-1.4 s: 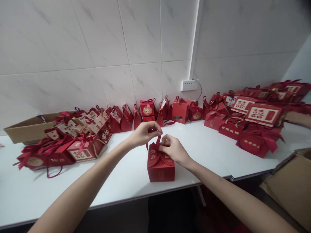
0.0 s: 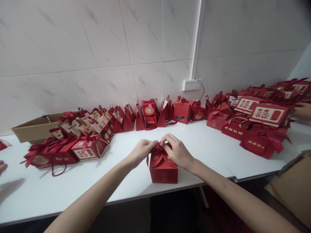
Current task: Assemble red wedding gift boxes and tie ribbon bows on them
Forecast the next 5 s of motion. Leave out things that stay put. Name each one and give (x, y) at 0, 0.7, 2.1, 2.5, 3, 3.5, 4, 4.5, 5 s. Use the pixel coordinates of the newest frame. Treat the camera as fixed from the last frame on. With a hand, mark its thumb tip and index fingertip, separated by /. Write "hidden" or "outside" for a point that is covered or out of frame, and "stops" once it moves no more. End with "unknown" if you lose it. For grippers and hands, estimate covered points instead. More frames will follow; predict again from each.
dark red satin ribbon: (159, 148) (160, 148) (162, 154) (164, 154) (162, 151) (162, 153) (162, 152) (163, 153) (160, 154)
left hand: (161, 141)/(157, 154) (158, 140)/(155, 152) (154, 158)/(156, 157) (154, 159)/(163, 155) (155, 159)/(165, 151) (156, 158)/(165, 150) (155, 157)/(154, 148) (152, 156)/(151, 162) (153, 157)/(153, 159)
right hand: (165, 143)/(163, 147) (165, 147)/(165, 149) (154, 148)/(157, 152) (162, 138)/(166, 141) (167, 139)/(171, 143) (164, 157)/(167, 155) (169, 150)/(170, 153) (173, 150)/(176, 154) (158, 144)/(159, 146)

